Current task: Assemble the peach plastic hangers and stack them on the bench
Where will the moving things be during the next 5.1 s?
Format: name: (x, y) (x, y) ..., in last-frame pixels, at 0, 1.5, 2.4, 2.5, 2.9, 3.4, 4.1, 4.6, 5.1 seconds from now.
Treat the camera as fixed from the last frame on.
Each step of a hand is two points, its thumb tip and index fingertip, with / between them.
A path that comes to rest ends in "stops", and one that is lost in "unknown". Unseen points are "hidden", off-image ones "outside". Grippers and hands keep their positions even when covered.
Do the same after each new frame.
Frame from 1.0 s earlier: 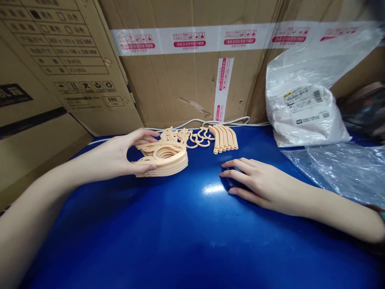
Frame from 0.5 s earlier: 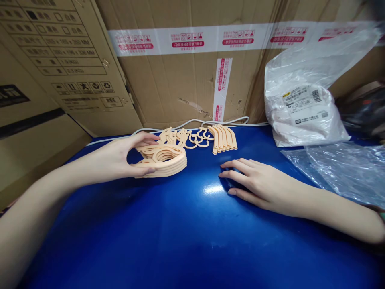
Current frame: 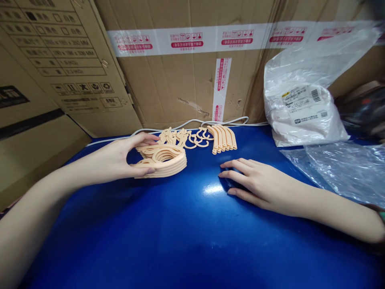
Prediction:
peach plastic hanger hook: hidden hidden hidden hidden hidden hidden (202, 140) (217, 174) (226, 191)
left hand: (159, 167)/(159, 142) (154, 170)/(154, 141) (159, 143)/(167, 137) (191, 175)/(202, 165) (210, 207)/(217, 184) (209, 207)/(216, 185) (207, 205)/(214, 184) (208, 204)/(215, 177) (208, 200)/(224, 178)
right hand: (230, 192)/(221, 180) (230, 191)/(220, 180) (231, 191)/(220, 180) (231, 190)/(220, 178) (235, 175)/(231, 171) (237, 151)/(235, 151) (198, 141)/(201, 142) (236, 182)/(232, 184) (238, 183)/(233, 186)

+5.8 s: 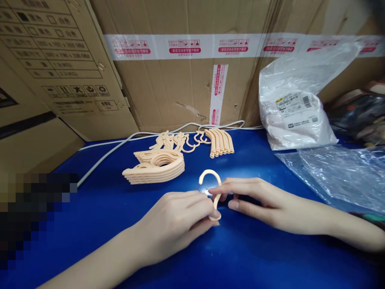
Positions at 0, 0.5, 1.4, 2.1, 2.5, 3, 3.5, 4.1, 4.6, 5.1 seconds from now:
peach plastic hanger hook: (218, 183) (217, 182) (212, 176) (208, 166) (208, 165) (215, 169) (220, 156) (220, 154) (230, 167) (229, 168)
curved peach hanger arm: (230, 140) (230, 140) (227, 182) (207, 220) (189, 224) (192, 223) (201, 209) (195, 203) (194, 200) (192, 196)
left hand: (213, 219)/(216, 222) (208, 211)/(211, 213) (203, 205)/(205, 206) (200, 193)/(200, 194) (200, 193)/(201, 193) (204, 202)/(207, 202) (213, 216)/(193, 208) (198, 201)/(194, 206) (202, 201)/(200, 205) (203, 200)/(203, 205)
right hand: (230, 206)/(209, 194) (234, 156)/(224, 142) (238, 171)/(226, 168) (232, 197)/(219, 193) (238, 216)/(209, 216) (230, 211)/(206, 186) (231, 172)/(216, 163) (220, 168)/(216, 164) (222, 179)/(218, 170) (223, 179)/(218, 170)

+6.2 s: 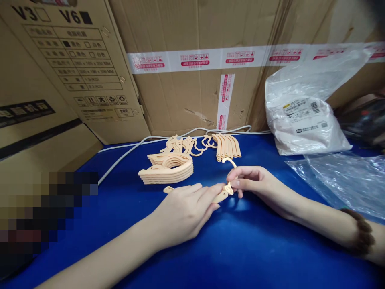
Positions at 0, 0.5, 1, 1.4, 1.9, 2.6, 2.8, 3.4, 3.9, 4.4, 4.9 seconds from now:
peach plastic hanger hook: (233, 168) (235, 169) (234, 175) (234, 177) (235, 175) (238, 173) (238, 172) (236, 169) (236, 171) (239, 171) (243, 169)
curved peach hanger arm: (202, 195) (197, 201) (198, 208) (197, 212) (201, 203) (201, 202) (199, 202) (201, 200) (202, 202) (200, 201) (199, 200)
left hand: (217, 205)/(222, 189) (216, 208)/(229, 189) (217, 215)/(234, 197) (217, 222)/(233, 203) (230, 208)/(219, 201) (218, 206)/(216, 204) (214, 205)/(216, 202) (221, 207)/(216, 202) (222, 208)/(217, 203) (222, 210)/(215, 204) (221, 206)/(213, 204)
right hand: (230, 185)/(228, 184) (228, 190)/(225, 187) (229, 196)/(224, 195) (230, 202)/(226, 202) (231, 197)/(226, 194) (231, 195)/(225, 191) (231, 191)/(225, 191) (233, 186)/(229, 184) (233, 192)/(230, 192) (231, 191)/(228, 194) (232, 187)/(229, 191)

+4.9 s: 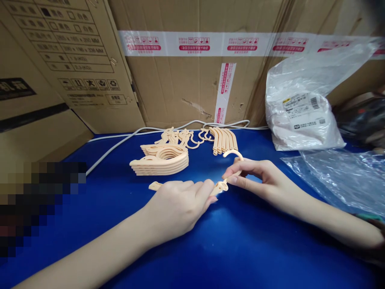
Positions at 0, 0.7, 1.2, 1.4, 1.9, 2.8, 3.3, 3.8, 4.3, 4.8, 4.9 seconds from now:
peach plastic hanger hook: (240, 161) (238, 165) (223, 166) (220, 167) (219, 171) (214, 165) (213, 165) (213, 164) (217, 169) (214, 163) (214, 163)
curved peach hanger arm: (192, 192) (193, 192) (195, 203) (194, 211) (193, 213) (191, 207) (190, 208) (190, 207) (191, 210) (190, 206) (190, 207)
curved peach hanger arm: (233, 138) (233, 138) (233, 138) (233, 138) (249, 155) (231, 186) (231, 186) (232, 190) (231, 194) (229, 198) (229, 199)
left hand: (216, 197)/(207, 196) (217, 199)/(206, 200) (215, 194)/(215, 192) (217, 191)/(212, 195) (217, 192)/(214, 194) (215, 184)/(210, 187) (218, 184)/(209, 186) (217, 181)/(211, 185) (221, 189)/(215, 189) (219, 185)/(212, 189) (218, 186)/(211, 188)
right hand: (228, 178)/(225, 183) (225, 183)/(223, 189) (235, 172)/(224, 158) (244, 152)/(239, 142) (243, 153)/(246, 147) (235, 181)/(227, 189) (225, 190)/(224, 189) (224, 194)/(227, 196) (225, 198)/(227, 198) (223, 202)/(221, 206) (223, 201)/(218, 205)

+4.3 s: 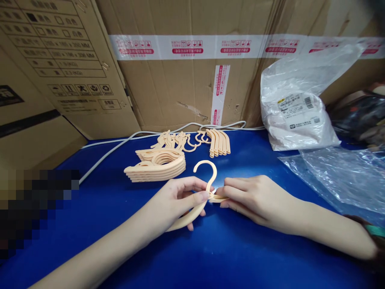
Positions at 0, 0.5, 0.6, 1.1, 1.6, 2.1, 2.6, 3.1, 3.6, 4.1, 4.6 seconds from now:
curved peach hanger arm: (229, 199) (227, 204) (227, 204) (230, 199) (228, 203) (229, 205) (230, 207) (229, 210) (232, 206) (233, 179) (230, 177)
left hand: (218, 195)/(213, 195) (216, 191)/(209, 194) (215, 192)/(209, 194) (216, 197)/(213, 199) (215, 196)/(207, 198) (215, 199)/(209, 202) (217, 199)/(209, 201) (215, 201)/(210, 203) stops
right hand: (223, 203)/(225, 203) (221, 208)/(220, 212) (221, 207)/(217, 211) (225, 202)/(224, 203) (223, 208)/(221, 208) (222, 210)/(218, 213) (223, 212)/(220, 219) (223, 211)/(222, 220) (225, 210)/(224, 217) (228, 199)/(227, 189) (229, 201)/(220, 195)

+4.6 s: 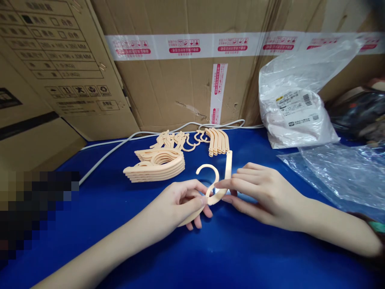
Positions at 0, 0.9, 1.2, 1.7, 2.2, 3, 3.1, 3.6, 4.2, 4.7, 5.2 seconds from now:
peach plastic hanger hook: (217, 176) (215, 172) (216, 171) (219, 169) (218, 176) (218, 178) (218, 178) (218, 176) (225, 165) (225, 175) (228, 171)
curved peach hanger arm: (190, 218) (192, 220) (197, 214) (218, 205) (222, 201) (223, 203) (223, 203) (219, 204) (218, 210) (221, 207) (226, 198)
curved peach hanger arm: (227, 175) (220, 173) (221, 171) (222, 165) (221, 169) (220, 170) (220, 170) (221, 170) (230, 158) (230, 166) (233, 162)
small peach plastic clip: hidden hidden hidden hidden hidden hidden hidden hidden (177, 134) (180, 126) (223, 114)
left hand: (215, 198)/(212, 200) (217, 203)/(214, 204) (217, 212)/(221, 206) (210, 210)/(212, 208) (205, 206)/(205, 205) (206, 210)/(206, 210) (206, 210)/(206, 210) (186, 148)/(184, 149) (181, 135)/(173, 135) (181, 128)/(178, 130) (206, 119)/(211, 120)
right hand: (227, 199)/(219, 193) (224, 201)/(214, 189) (225, 193)/(222, 191) (232, 177)/(231, 180) (231, 177)/(229, 178) (229, 175)/(227, 176) (229, 175)/(227, 176) (220, 206)/(212, 197) (224, 214)/(217, 209) (226, 211)/(225, 214) (225, 204)/(215, 197)

